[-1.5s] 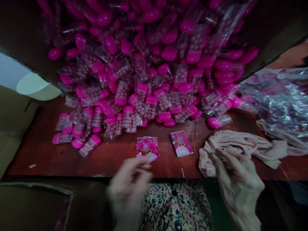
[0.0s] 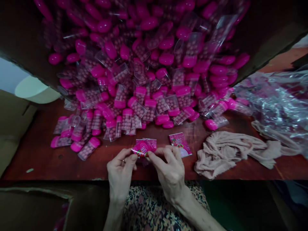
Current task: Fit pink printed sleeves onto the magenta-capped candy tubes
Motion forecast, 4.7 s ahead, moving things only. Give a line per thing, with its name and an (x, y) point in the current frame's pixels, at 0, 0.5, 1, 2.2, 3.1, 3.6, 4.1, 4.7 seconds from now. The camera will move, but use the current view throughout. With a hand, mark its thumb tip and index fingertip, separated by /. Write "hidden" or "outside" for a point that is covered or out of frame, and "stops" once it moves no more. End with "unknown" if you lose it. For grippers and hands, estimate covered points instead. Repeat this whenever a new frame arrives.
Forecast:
pink printed sleeve: (141, 150) (145, 158) (146, 151) (129, 177) (146, 163) (140, 164) (131, 158) (132, 154)
left hand: (136, 153)/(136, 151) (144, 151)/(141, 150) (141, 145)/(140, 141) (129, 178)/(127, 183) (140, 166)/(140, 160) (133, 141)/(137, 155) (134, 139)/(134, 151) (132, 140)/(136, 154)
right hand: (152, 154)/(147, 153) (152, 156)/(149, 163) (155, 152)/(153, 144) (147, 183)/(133, 169) (157, 153)/(155, 164) (140, 155)/(141, 166) (134, 153)/(137, 165) (127, 152)/(130, 147)

